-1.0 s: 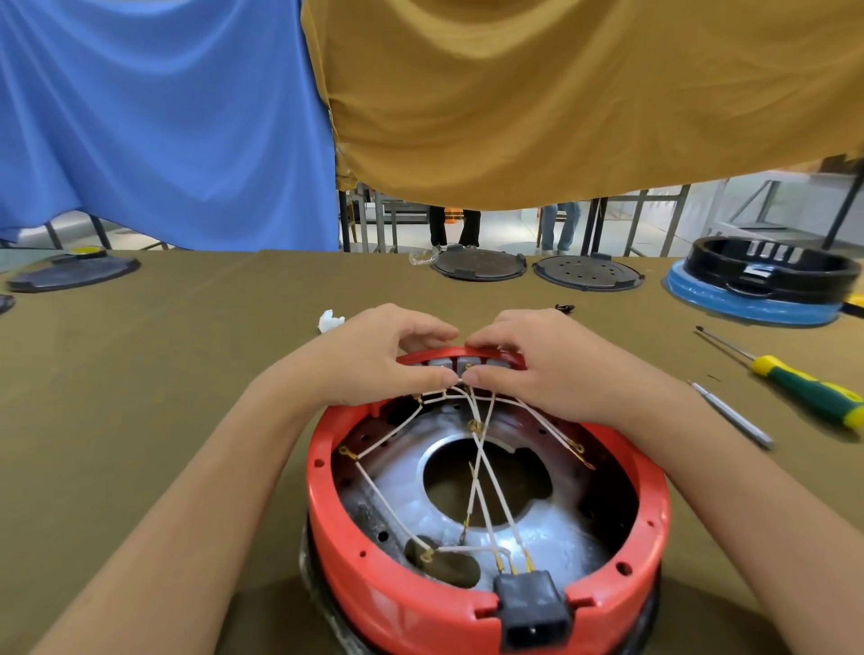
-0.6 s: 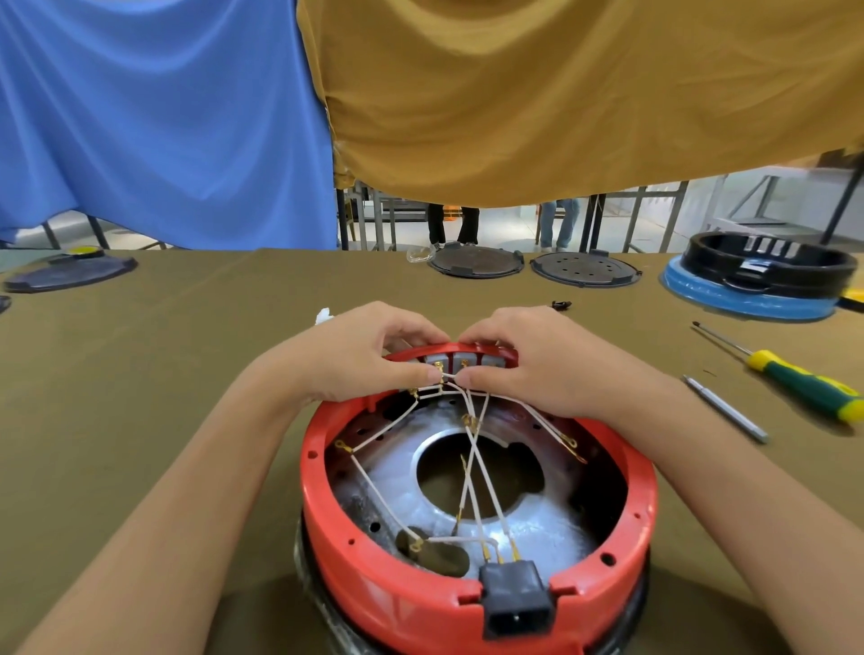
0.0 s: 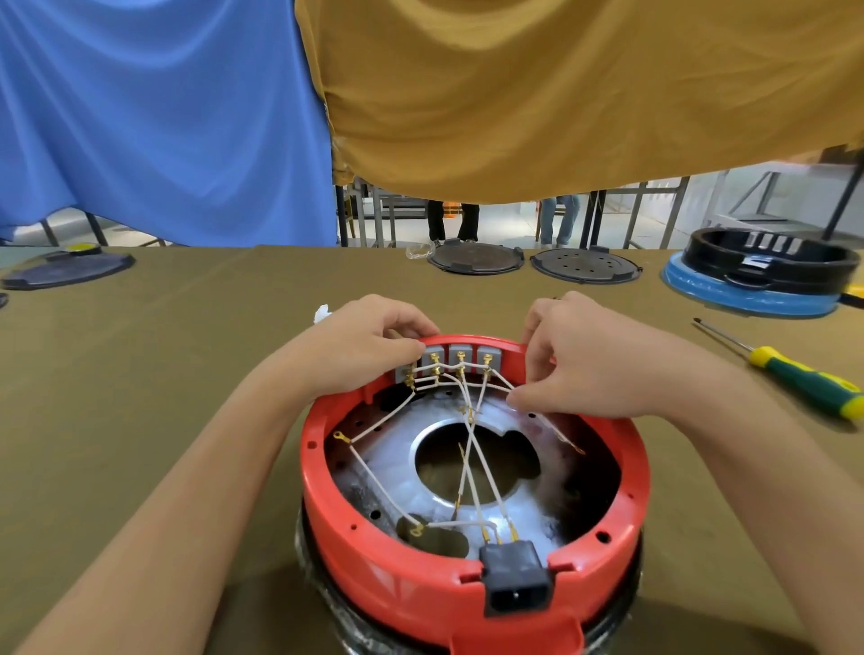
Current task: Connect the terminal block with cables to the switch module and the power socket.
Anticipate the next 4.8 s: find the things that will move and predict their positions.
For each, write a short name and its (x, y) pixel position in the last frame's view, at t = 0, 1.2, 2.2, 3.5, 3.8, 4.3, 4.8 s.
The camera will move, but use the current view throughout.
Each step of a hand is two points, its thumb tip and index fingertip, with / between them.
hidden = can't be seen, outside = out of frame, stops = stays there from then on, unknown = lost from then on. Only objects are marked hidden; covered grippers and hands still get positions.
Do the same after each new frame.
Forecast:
red round appliance base with wiring: (473, 494) (448, 420) (441, 407) (443, 409) (444, 409) (441, 412) (444, 418)
left hand: (421, 343)/(444, 341) (352, 332)/(372, 332) (353, 317)/(341, 318) (356, 319)/(343, 323) (357, 319)/(342, 318) (523, 383)/(528, 383) (531, 387)/(533, 391)
right hand: (503, 393)/(541, 407) (488, 324)/(500, 319) (512, 380)/(524, 388) (514, 382)/(527, 385) (518, 362)/(516, 372) (522, 305)/(517, 301) (543, 327)/(526, 303)

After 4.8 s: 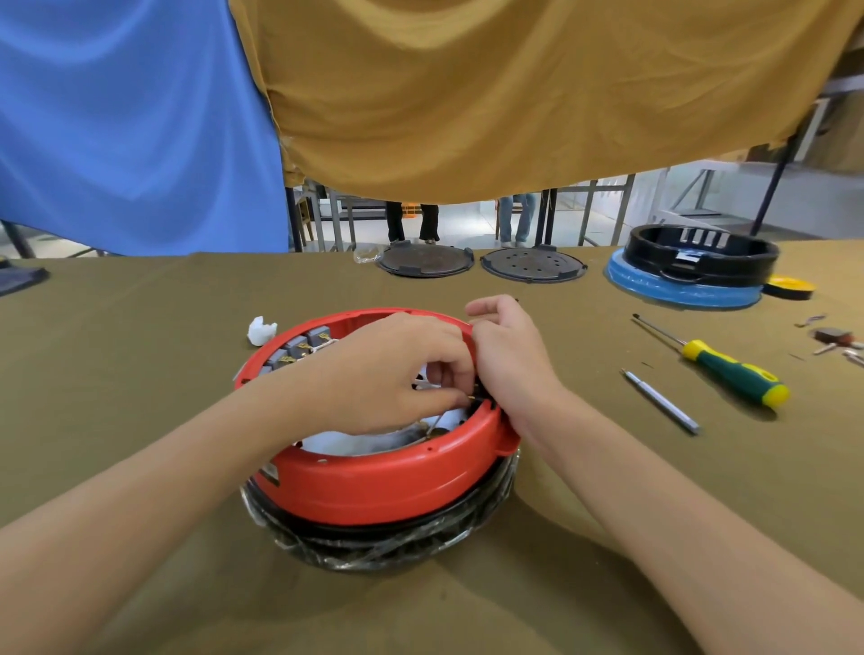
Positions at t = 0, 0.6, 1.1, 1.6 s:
left hand: (464, 398)/(466, 402) (473, 401)/(466, 391) (268, 330)/(269, 306) (266, 358)/(298, 352)
right hand: (481, 332)/(463, 308) (482, 336)/(466, 313) (476, 331)/(465, 315) (462, 392)/(460, 362)

